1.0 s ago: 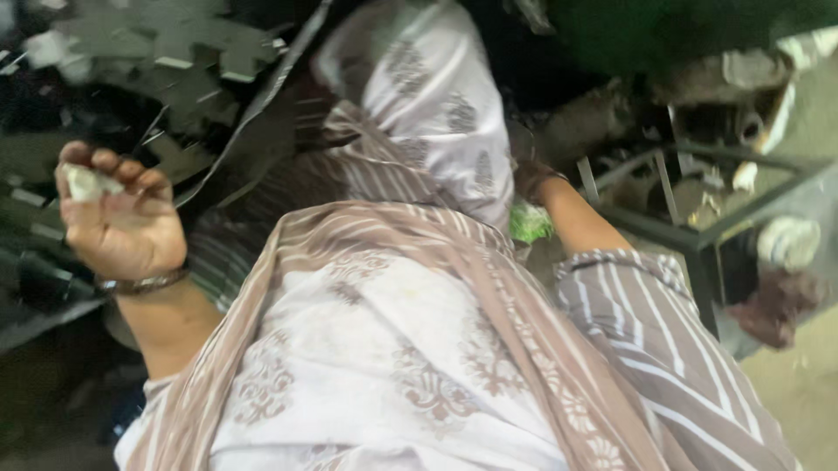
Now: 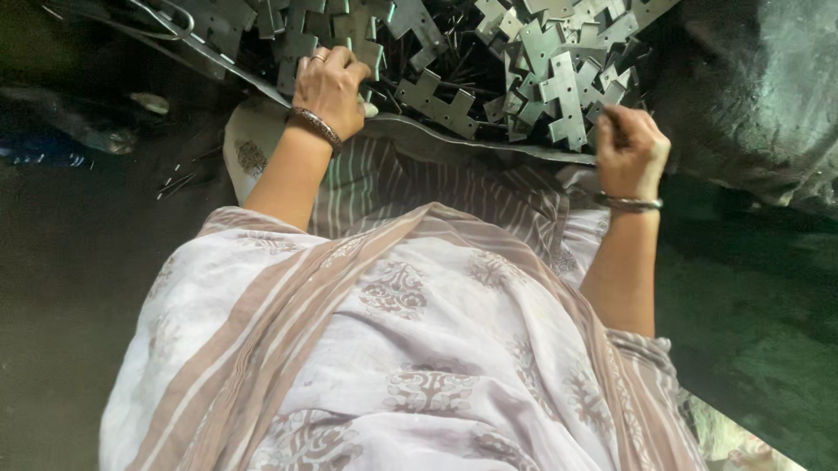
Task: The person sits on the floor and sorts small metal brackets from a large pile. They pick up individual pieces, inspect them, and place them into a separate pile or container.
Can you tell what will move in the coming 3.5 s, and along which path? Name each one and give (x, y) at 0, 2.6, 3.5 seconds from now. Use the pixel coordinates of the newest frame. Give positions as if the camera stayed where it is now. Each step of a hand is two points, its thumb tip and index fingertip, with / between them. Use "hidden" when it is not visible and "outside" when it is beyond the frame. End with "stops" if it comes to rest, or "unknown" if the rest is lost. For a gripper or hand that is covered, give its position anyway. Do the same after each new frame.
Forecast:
notched steel hinge plate: hidden (603, 104) (509, 58)
notched steel hinge plate: hidden (344, 6) (490, 44)
left hand: (372, 109)/(366, 81) outside (464, 100)/(459, 72)
right hand: (607, 121)/(610, 112) (644, 67)/(637, 60) (538, 81)/(535, 44)

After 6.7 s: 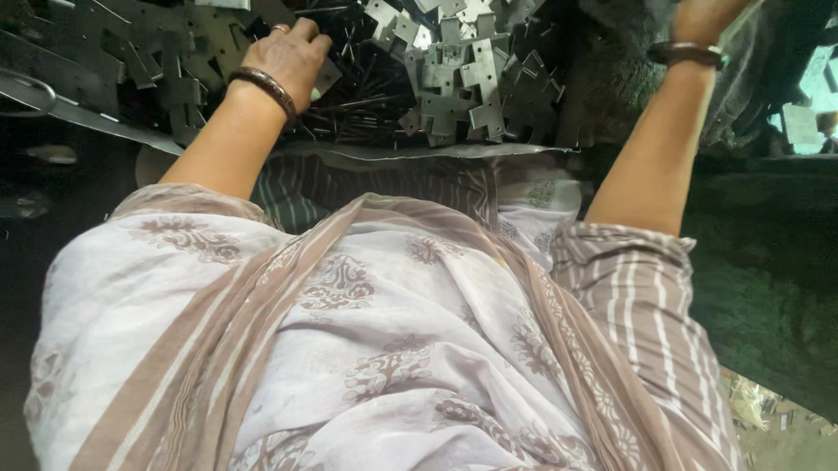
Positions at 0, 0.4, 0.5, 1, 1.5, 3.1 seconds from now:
notched steel hinge plate: hidden hidden hidden (370, 51) (343, 85) hidden
notched steel hinge plate: hidden hidden hidden (514, 42) (497, 50) hidden
left hand: (311, 81)/(328, 38) (305, 41)/(309, 39) unknown

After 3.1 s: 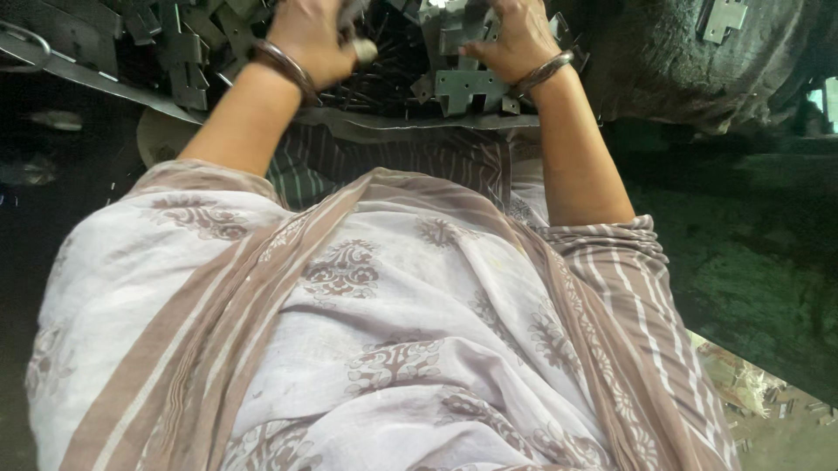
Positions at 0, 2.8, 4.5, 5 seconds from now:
left hand: (370, 62)/(358, 11) (348, 69)/(344, 56) outside outside
right hand: (464, 47)/(477, 3) outside unknown

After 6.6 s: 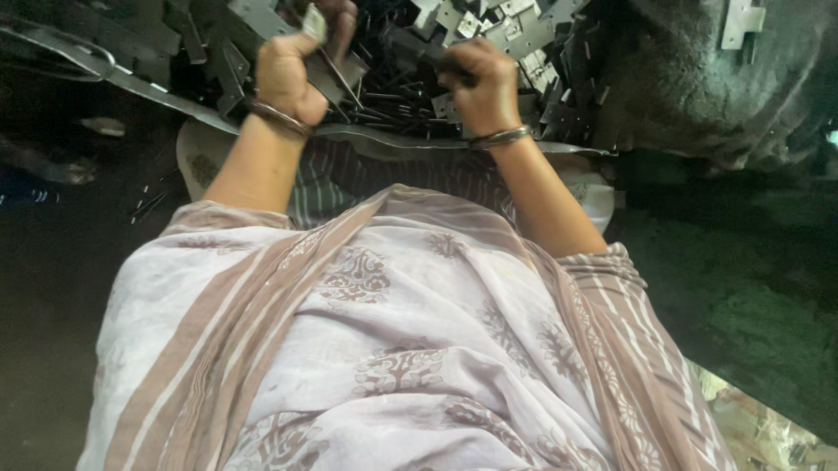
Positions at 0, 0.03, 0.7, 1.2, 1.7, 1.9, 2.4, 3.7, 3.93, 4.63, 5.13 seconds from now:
notched steel hinge plate: (445, 62) (443, 35) (617, 58) hidden hidden hidden hidden hidden hidden hidden hidden
notched steel hinge plate: hidden hidden hidden hidden outside (326, 32) (361, 95) hidden hidden hidden hidden
notched steel hinge plate: hidden hidden hidden hidden (459, 106) (456, 85) (552, 83) hidden hidden hidden hidden
notched steel hinge plate: hidden hidden hidden hidden hidden hidden hidden hidden hidden (482, 57) (543, 51)
left hand: (310, 18)/(319, 5) (322, 34)/(330, 13) (263, 121)/(230, 43) (182, 46)/(198, 21) outside (334, 49)/outside (370, 91)/(371, 86) (257, 87)/(250, 43) (295, 90)/(283, 35) unknown
right hand: (444, 76)/(440, 52) (447, 68)/(447, 44) (639, 46)/(641, 37) (572, 55)/(582, 37) (474, 124)/(465, 94) (483, 122)/(477, 100) (590, 78)/(582, 62) unknown

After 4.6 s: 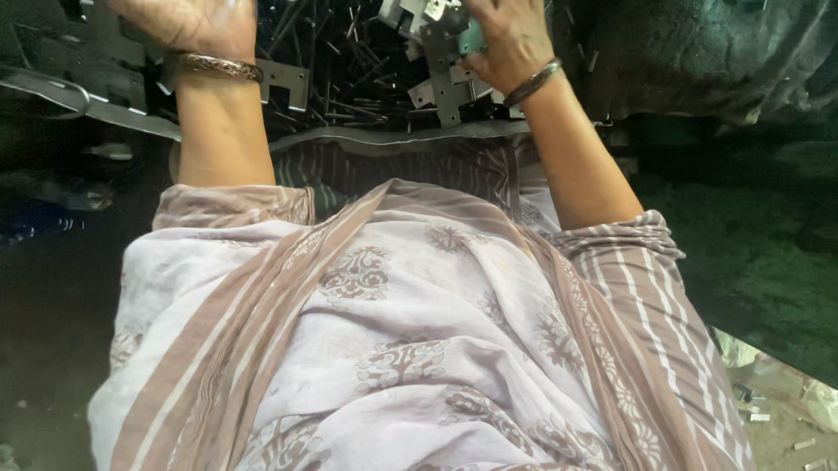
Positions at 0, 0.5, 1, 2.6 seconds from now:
notched steel hinge plate: hidden (390, 58) (356, 68) hidden
notched steel hinge plate: (469, 37) (528, 23) (435, 32) hidden
right hand: (474, 53)/(470, 2) (547, 11)/outside (448, 48)/(458, 26) (458, 70)/(463, 33)

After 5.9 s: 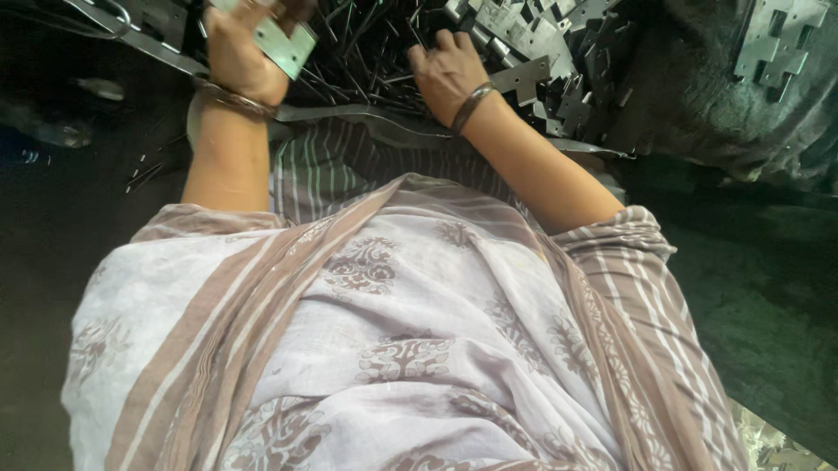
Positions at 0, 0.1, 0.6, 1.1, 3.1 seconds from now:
notched steel hinge plate: (272, 35) (302, 50) (386, 36) (407, 46) hidden
notched steel hinge plate: hidden (427, 59) (444, 38) outside hidden
left hand: outside (308, 10)/(325, 2) (403, 19)/(416, 3) (435, 63)/(449, 51) outside
right hand: (436, 73)/(427, 53) (459, 58)/(445, 38) (454, 40)/(462, 25) (478, 41)/outside outside

